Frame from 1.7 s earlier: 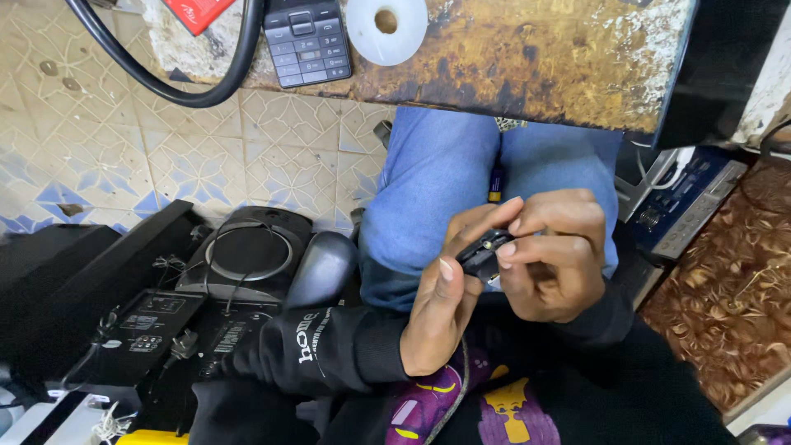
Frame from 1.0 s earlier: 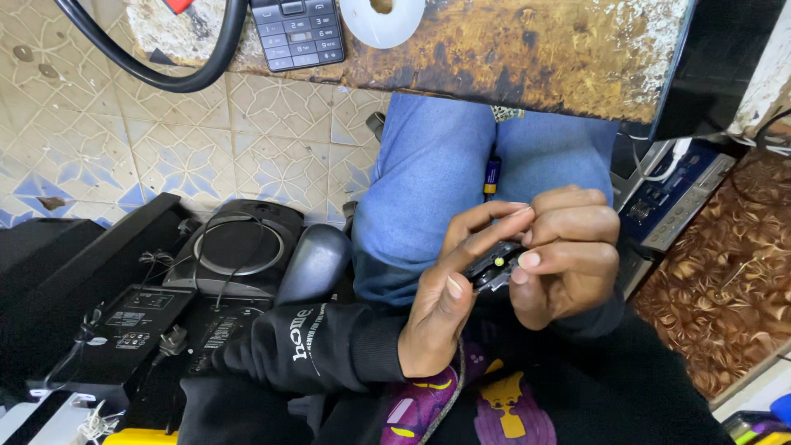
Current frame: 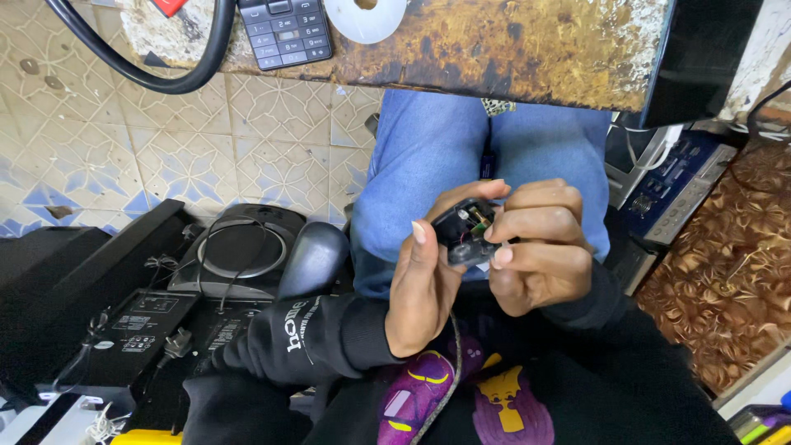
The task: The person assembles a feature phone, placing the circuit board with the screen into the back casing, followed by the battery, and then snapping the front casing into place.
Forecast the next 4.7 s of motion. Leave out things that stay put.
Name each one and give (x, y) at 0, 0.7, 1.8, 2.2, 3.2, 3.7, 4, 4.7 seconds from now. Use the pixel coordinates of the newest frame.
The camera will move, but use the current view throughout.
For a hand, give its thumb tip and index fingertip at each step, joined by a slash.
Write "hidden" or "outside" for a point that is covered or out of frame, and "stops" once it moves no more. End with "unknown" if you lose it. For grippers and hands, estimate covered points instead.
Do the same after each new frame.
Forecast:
black feature phone body with screen and circuit board: (470, 235) (464, 234) (460, 225) (465, 226) (479, 244) (489, 252) (487, 239) (472, 236)
left hand: (417, 229)/(492, 198) (412, 230)/(492, 200) (428, 207)/(489, 194) (447, 231)/(500, 189) (486, 276)/(518, 202) (488, 273)/(514, 217) (492, 263)/(513, 203) (461, 228)/(496, 182)
right hand: (506, 273)/(510, 260) (501, 250)/(482, 219) (471, 237)/(478, 200) (478, 238)/(496, 205) (513, 246)/(509, 229) (521, 262)/(526, 228) (521, 251)/(520, 243) (498, 241)/(503, 242)

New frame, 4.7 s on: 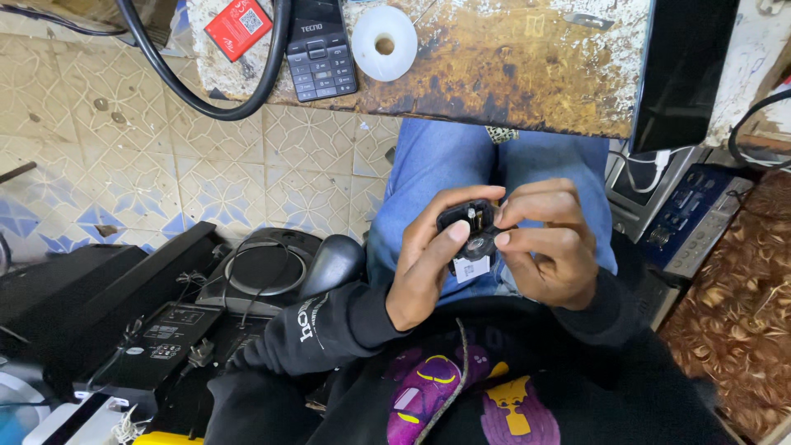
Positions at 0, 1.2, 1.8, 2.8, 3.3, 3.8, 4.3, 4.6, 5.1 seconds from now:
black feature phone body with screen and circuit board: (472, 237) (451, 242) (454, 241) (462, 238) (467, 239) (459, 230) (456, 232) (457, 242) (449, 216)
left hand: (461, 228)/(493, 191) (455, 218)/(472, 200) (456, 220)/(473, 197) (469, 241)/(491, 192) (476, 236)/(492, 197) (462, 220)/(474, 198) (449, 215)/(471, 201) (458, 222)/(480, 211) (432, 225)/(463, 200)
right hand: (496, 243)/(501, 243) (475, 245)/(477, 244) (478, 243)/(478, 243) (486, 234)/(487, 221) (488, 242)/(505, 191) (488, 216)/(475, 186) (480, 207)/(465, 174) (477, 209)/(466, 176) (458, 197)/(441, 201)

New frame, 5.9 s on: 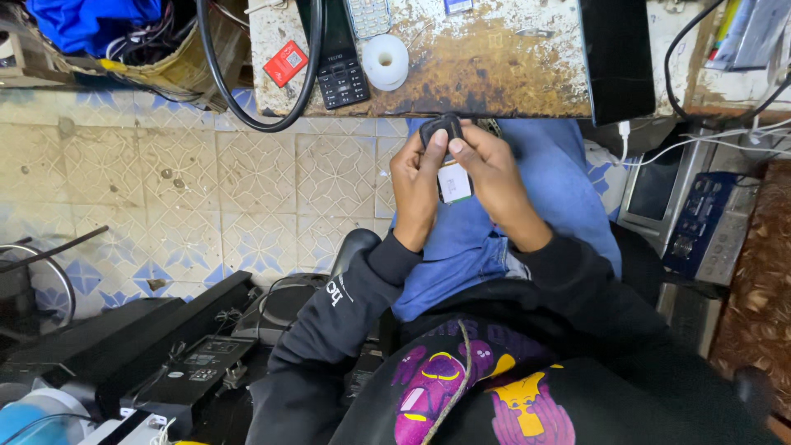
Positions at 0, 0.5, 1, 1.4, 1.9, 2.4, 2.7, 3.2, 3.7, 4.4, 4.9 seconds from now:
black feature phone body with screen and circuit board: (447, 157) (462, 155) (463, 154) (433, 155) (407, 154) (412, 157) (433, 163) (434, 159) (463, 130) (457, 133) (442, 128)
left hand: (442, 136)/(454, 128) (449, 151)/(455, 108) (455, 148)/(453, 110) (426, 130)/(440, 109) (383, 141)/(392, 113) (390, 141)/(397, 113) (395, 143)/(425, 118) (443, 164)/(425, 106) (469, 168)/(471, 143) (459, 162)/(455, 160) (441, 151)/(439, 155)
right hand: (454, 144)/(437, 148) (464, 156)/(449, 135) (460, 154)/(447, 128) (437, 155)/(422, 134) (423, 192)/(433, 159) (429, 193)/(431, 160) (415, 172)/(435, 132) (460, 185)/(454, 192) (490, 160)/(472, 153) (472, 168)/(461, 164) (474, 166)/(457, 163)

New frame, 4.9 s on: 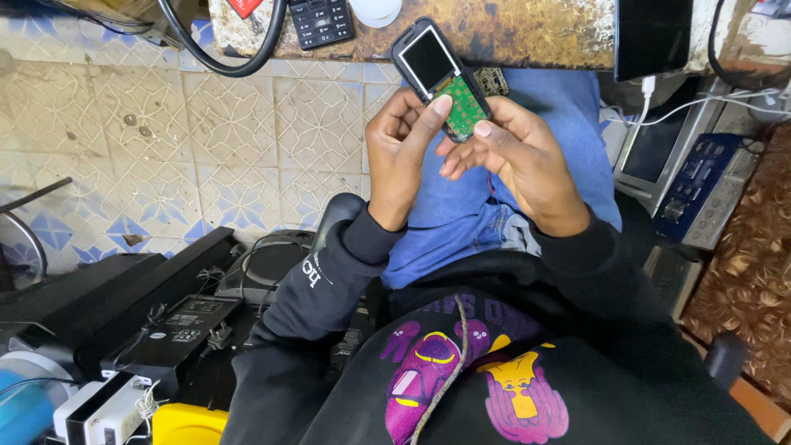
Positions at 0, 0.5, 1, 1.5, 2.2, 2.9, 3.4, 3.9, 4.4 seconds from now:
left hand: (440, 110)/(437, 114) (456, 113)/(463, 90) (454, 117)/(461, 92) (430, 111)/(463, 82) (446, 121)/(468, 89) (452, 126)/(457, 109) (457, 127)/(464, 110) (453, 124)/(457, 105) (441, 112)/(448, 94)
right hand: (479, 130)/(457, 124) (474, 136)/(451, 127) (470, 128)/(450, 130) (482, 121)/(483, 119) (478, 119)/(467, 101) (473, 132)/(453, 108) (474, 126)/(451, 111) (476, 126)/(450, 106) (570, 72)/(551, 64)

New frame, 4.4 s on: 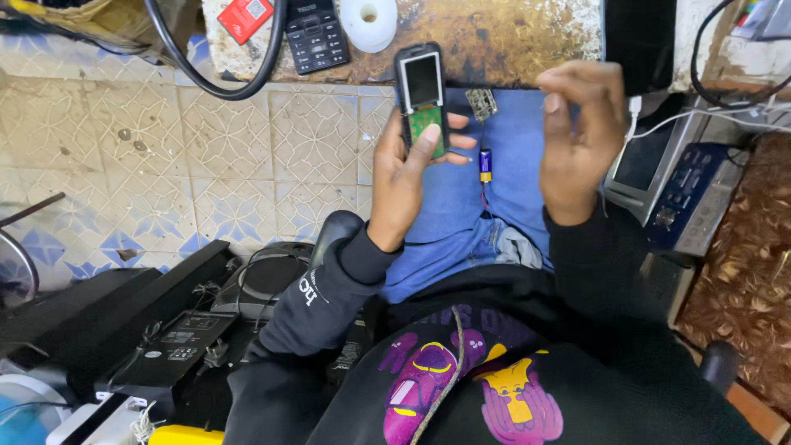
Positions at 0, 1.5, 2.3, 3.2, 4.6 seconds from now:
black feature phone body with screen and circuit board: (423, 101) (433, 113) (440, 112) (454, 117) (442, 119)
white perforated keypad membrane: (481, 103) (488, 154) (485, 162) (454, 153) (447, 152)
left hand: (436, 135)/(442, 117) (408, 134)/(452, 132) (417, 138)/(458, 122) (425, 144)/(465, 135) (446, 144)/(456, 116)
right hand: (560, 99)/(541, 90) (504, 158)/(509, 158) (504, 156)/(500, 158) (466, 135)/(475, 133) (458, 137)/(460, 115)

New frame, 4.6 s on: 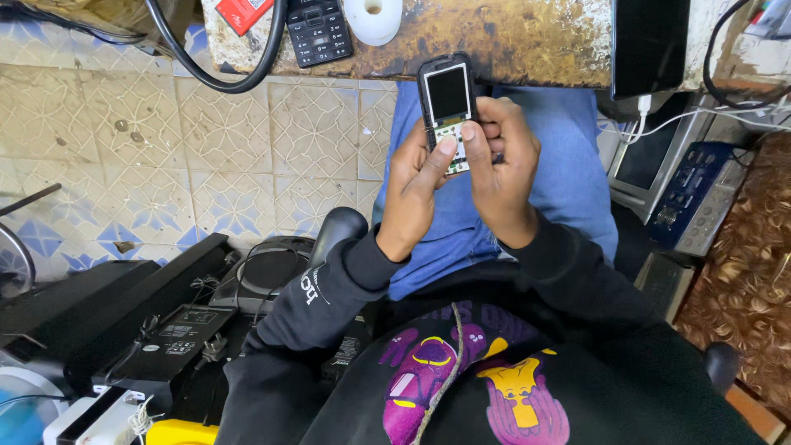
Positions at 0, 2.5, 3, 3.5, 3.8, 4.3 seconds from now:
black feature phone body with screen and circuit board: (450, 112) (378, 91) (391, 98) (405, 101) (363, 172) (355, 233)
white perforated keypad membrane: (454, 147) (396, 119) (409, 125) (426, 133) hidden hidden
blue phone battery: hidden hidden hidden hidden (515, 135) (468, 223)
left hand: (454, 138)/(464, 110) (354, 122)/(392, 83) (400, 119)/(402, 90) (412, 130)/(416, 83) (369, 207)/(387, 139) (324, 205)/(385, 240)

